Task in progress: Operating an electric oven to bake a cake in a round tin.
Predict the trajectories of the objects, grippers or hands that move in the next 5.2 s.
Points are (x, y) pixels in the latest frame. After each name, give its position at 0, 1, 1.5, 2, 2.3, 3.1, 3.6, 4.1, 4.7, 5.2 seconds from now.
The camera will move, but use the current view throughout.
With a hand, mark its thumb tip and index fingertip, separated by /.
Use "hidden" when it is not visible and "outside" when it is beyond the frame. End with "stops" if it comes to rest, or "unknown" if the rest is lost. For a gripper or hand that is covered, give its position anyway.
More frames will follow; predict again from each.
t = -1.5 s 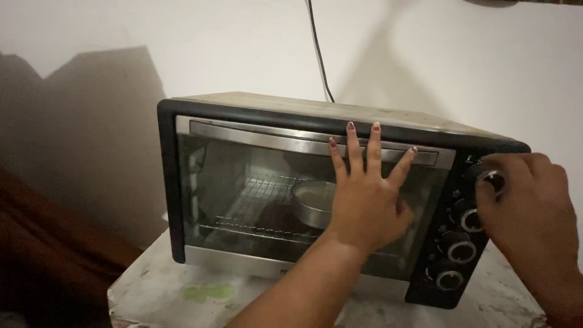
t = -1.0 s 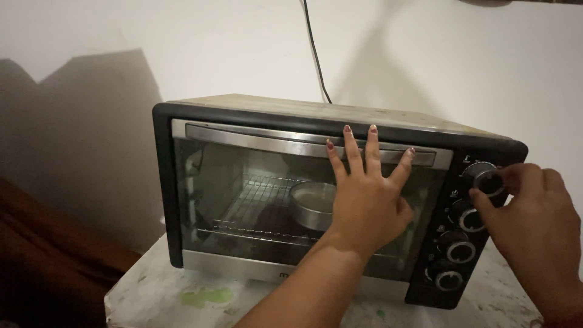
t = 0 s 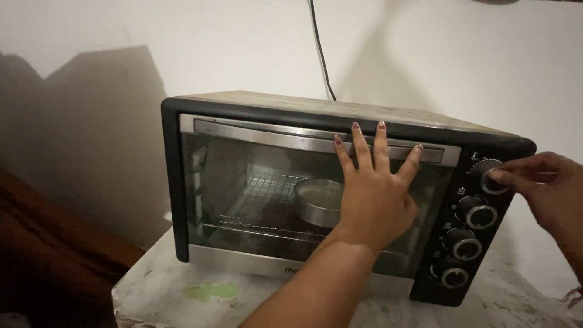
right hand: (497, 175)/(517, 171) (499, 210)/(510, 174) (496, 210)/(503, 171) (479, 187)/(507, 168) (481, 190)/(506, 168) (481, 192)/(508, 169) (503, 174)/(505, 170) (505, 174)/(504, 173) (508, 182)/(507, 172) (479, 191)/(512, 176)

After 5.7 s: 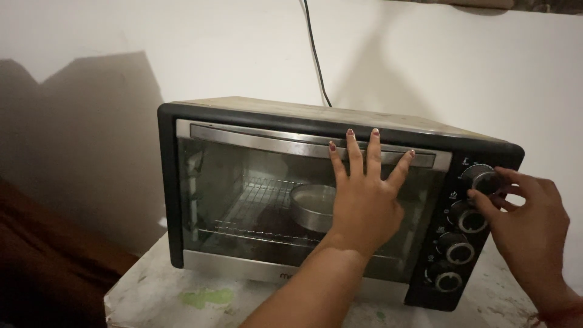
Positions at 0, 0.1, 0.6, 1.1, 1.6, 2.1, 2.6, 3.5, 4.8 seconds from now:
right hand: (476, 197)/(503, 175) (474, 198)/(505, 175) (452, 222)/(499, 219) (463, 237)/(493, 219) (472, 238)/(497, 219) (481, 235)/(499, 217) (459, 234)/(495, 219) (458, 231)/(492, 217) (465, 231)/(489, 213)

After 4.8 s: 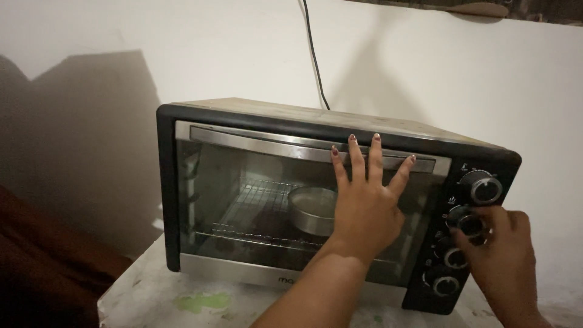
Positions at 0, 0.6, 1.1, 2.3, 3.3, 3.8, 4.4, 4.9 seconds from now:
left hand: (396, 208)/(412, 158) (395, 209)/(412, 159) (395, 209)/(411, 158) (391, 204)/(413, 156) (394, 205)/(414, 154) (397, 205)/(414, 154) (394, 203)/(414, 150) (382, 193)/(409, 149)
right hand: (456, 234)/(480, 217) (453, 232)/(484, 227) (459, 236)/(488, 225) (454, 262)/(472, 253) (470, 261)/(475, 251) (450, 258)/(472, 255) (443, 253)/(477, 248) (446, 260)/(473, 243)

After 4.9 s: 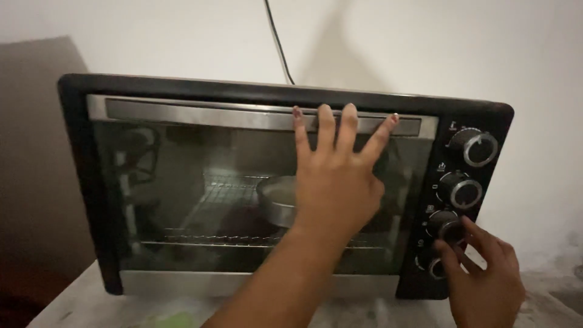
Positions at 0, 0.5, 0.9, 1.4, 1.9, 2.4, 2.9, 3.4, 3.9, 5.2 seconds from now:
left hand: (365, 172)/(393, 113) (365, 173)/(388, 121) (366, 171)/(390, 120) (366, 171)/(390, 122) (364, 167)/(391, 121) (365, 171)/(392, 123) (368, 177)/(377, 118) stops
right hand: (440, 244)/(465, 222) (434, 268)/(458, 237) (426, 276)/(440, 245) (423, 280)/(449, 260) (421, 276)/(451, 261) (421, 280)/(451, 258) (421, 273)/(452, 259) (420, 269)/(469, 241) (423, 268)/(450, 240) (417, 270)/(451, 241)

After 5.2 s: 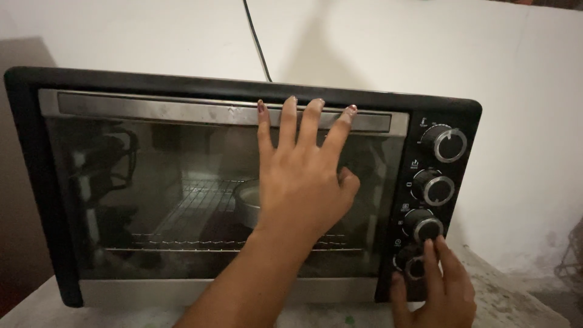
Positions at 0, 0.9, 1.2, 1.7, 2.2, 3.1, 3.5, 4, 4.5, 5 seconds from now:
black and silver oven knob: (414, 263) (413, 264) (415, 263) (413, 263) (413, 263) (408, 260) (409, 258) (407, 258) (405, 260) (399, 261)
left hand: (340, 171)/(345, 110) (340, 175)/(347, 112) (337, 178)/(352, 112) (376, 239)/(383, 179) (399, 311)/(405, 272) (420, 310)/(420, 267) (416, 320)/(413, 272) (417, 303)/(412, 269) (407, 296)/(397, 257) (396, 299)/(402, 258)
right hand: (397, 276)/(430, 243) (397, 273)/(439, 249) (405, 280)/(432, 260) (401, 281)/(428, 260) (406, 283)/(427, 262) (418, 274)/(425, 269) (412, 275)/(428, 260) (415, 277)/(424, 258) (406, 275)/(420, 259) (393, 278)/(415, 264)

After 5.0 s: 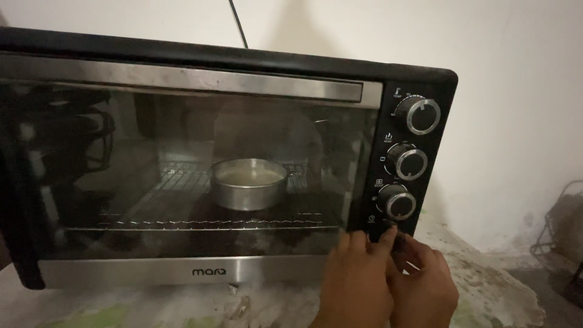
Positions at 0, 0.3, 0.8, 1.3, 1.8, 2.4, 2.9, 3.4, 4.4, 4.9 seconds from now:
black and silver oven knob: (387, 235) (386, 236) (387, 237) (389, 237) (390, 238) (393, 238) (396, 240) (396, 240) (400, 239) (401, 237)
left hand: (382, 274)/(389, 232) (383, 274)/(384, 233) (382, 271)/(383, 234) (379, 277)/(387, 233) (381, 273)/(390, 233) (382, 273)/(394, 235) (384, 274)/(395, 238) (378, 273)/(391, 237) (373, 273)/(399, 233) (377, 274)/(400, 237)
right hand: (381, 253)/(404, 238) (382, 255)/(404, 232) (382, 248)/(406, 237) (381, 256)/(405, 233) (384, 255)/(411, 238) (387, 259)/(412, 233) (387, 260)/(407, 228) (400, 258)/(413, 233) (412, 248)/(420, 237) (396, 255)/(413, 228)

